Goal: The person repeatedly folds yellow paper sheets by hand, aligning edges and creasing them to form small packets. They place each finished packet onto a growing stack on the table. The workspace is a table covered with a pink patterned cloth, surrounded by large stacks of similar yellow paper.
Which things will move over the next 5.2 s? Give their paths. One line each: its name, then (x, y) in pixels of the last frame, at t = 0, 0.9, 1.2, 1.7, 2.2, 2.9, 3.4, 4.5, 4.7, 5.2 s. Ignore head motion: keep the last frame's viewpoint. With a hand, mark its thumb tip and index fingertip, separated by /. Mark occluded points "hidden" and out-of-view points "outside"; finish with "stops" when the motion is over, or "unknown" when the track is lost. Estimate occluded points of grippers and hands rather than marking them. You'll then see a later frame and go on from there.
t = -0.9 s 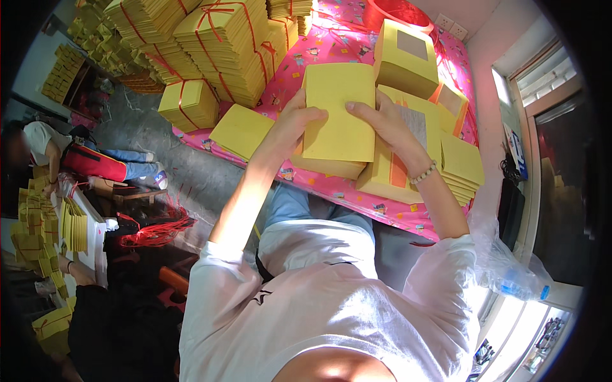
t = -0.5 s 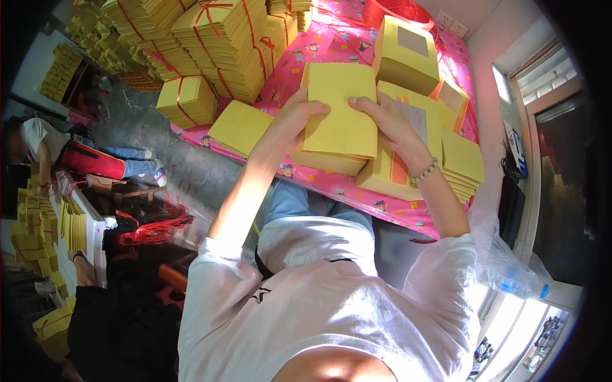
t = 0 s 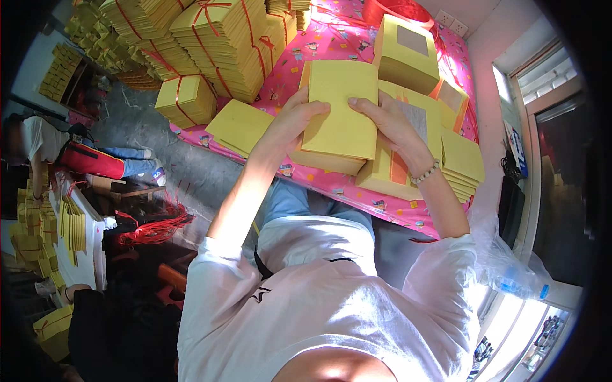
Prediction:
folded yellow paper packet: (340, 109) (345, 115) (342, 122) (330, 131) (323, 127) (302, 131) (228, 133) (248, 132) stops
left hand: (330, 103)/(334, 87) (330, 109)/(326, 85) (323, 114)/(321, 94) (311, 121)/(313, 107) (304, 116)/(303, 100) (285, 130)/(282, 115) (211, 141)/(221, 128) (241, 143)/(236, 136) (244, 141)/(238, 134) (243, 140)/(223, 137)
right hand: (352, 100)/(347, 92) (353, 113)/(353, 96) (356, 112)/(351, 105) (351, 122)/(345, 122) (342, 131)/(340, 136) (336, 118)/(332, 121) (277, 109)/(277, 104) (264, 117)/(270, 111) (268, 114)/(277, 111) (266, 113)/(275, 111)

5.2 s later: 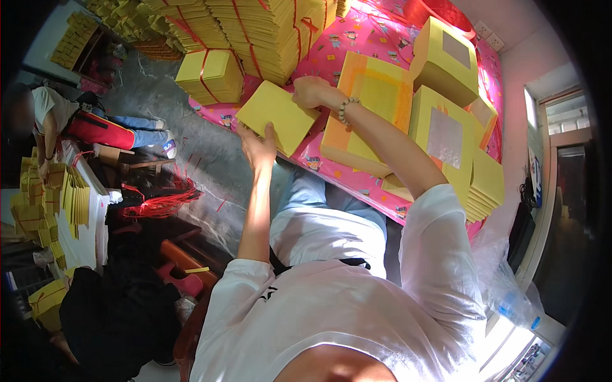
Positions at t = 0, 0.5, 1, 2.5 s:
left hand: (269, 124)/(247, 118) (267, 126)/(234, 122) (272, 122)/(248, 108) (353, 139)/(362, 123)
right hand: (296, 99)/(305, 97) (328, 106)/(334, 96) (381, 162)/(390, 147) (387, 144)/(391, 140)

